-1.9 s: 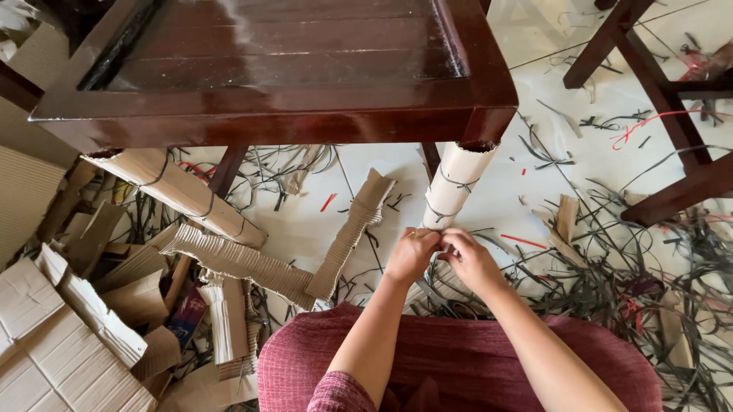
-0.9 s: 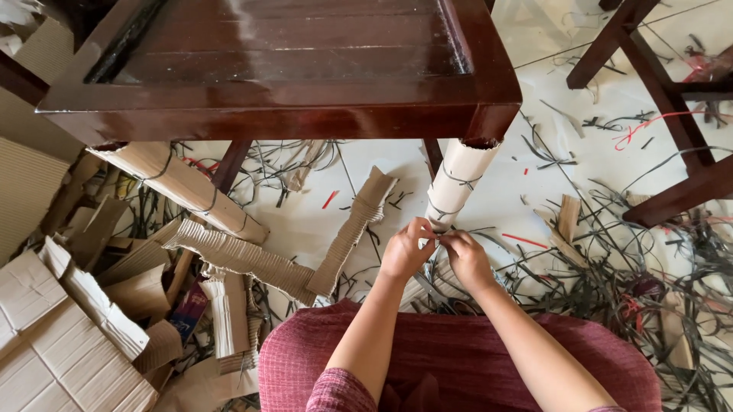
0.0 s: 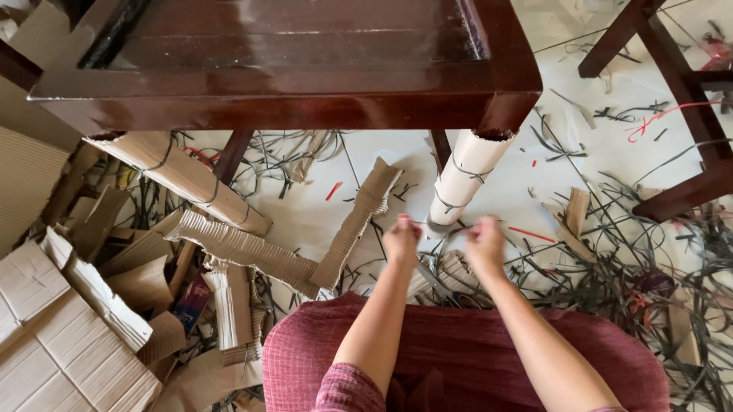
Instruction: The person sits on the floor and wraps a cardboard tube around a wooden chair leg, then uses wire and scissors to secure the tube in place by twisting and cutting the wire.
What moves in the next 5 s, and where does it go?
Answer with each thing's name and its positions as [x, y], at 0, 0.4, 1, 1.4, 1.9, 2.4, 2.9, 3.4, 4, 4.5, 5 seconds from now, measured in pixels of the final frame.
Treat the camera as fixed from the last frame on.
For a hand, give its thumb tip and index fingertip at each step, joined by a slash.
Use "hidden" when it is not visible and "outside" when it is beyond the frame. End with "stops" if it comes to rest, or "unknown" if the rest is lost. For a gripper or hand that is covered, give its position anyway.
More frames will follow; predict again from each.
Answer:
metal scissors with black handles: [435, 282] [435, 282] [435, 282] [435, 282] [435, 282] [435, 282] [433, 277] [441, 275] [442, 265] [498, 282] [476, 276]
left hand: [400, 215]/[411, 221] [421, 216]/[418, 220] [435, 223]/[426, 217] [429, 225]/[433, 224] [426, 225]/[424, 223] [431, 229]/[427, 224] [430, 230]/[428, 229] [428, 234]/[425, 230] [421, 230]/[422, 226] [419, 233]/[425, 232] [416, 236]/[425, 237]
right hand: [468, 232]/[480, 228] [439, 244]/[439, 235] [442, 237]/[442, 226] [440, 236]/[444, 227] [438, 237]/[434, 235] [427, 242]/[426, 239] [428, 281]/[436, 274] [433, 259]/[430, 258] [452, 287]/[464, 280] [504, 292]/[507, 283] [469, 280]/[475, 280]

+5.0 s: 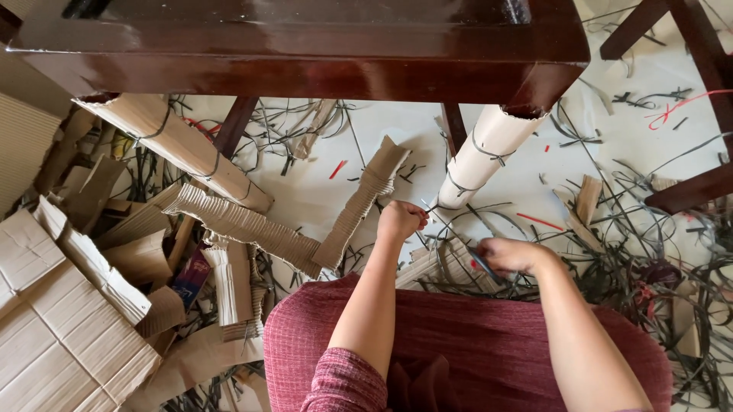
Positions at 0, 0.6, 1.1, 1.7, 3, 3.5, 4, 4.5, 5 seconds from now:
metal scissors with black handles: [478, 259] [460, 247] [444, 268] [430, 272] stops
long black plastic tie strip: hidden hidden hidden hidden hidden [496, 196] [503, 211] [490, 243] [465, 211]
left hand: [418, 217]/[427, 218] [412, 228]/[414, 223] [430, 255]/[433, 255] [428, 256]/[437, 258] [457, 294]/[468, 305] [471, 307]/[473, 317] [503, 255]/[492, 247] [467, 231]/[467, 236] [439, 210]/[445, 206]
right hand: [470, 263]/[476, 263] [464, 270]/[477, 273] [465, 290]/[463, 286] [473, 272]/[475, 269] [545, 216]/[537, 209] [486, 227]/[489, 230] [504, 230]/[508, 229] [530, 241]/[529, 243] [497, 226]/[491, 227]

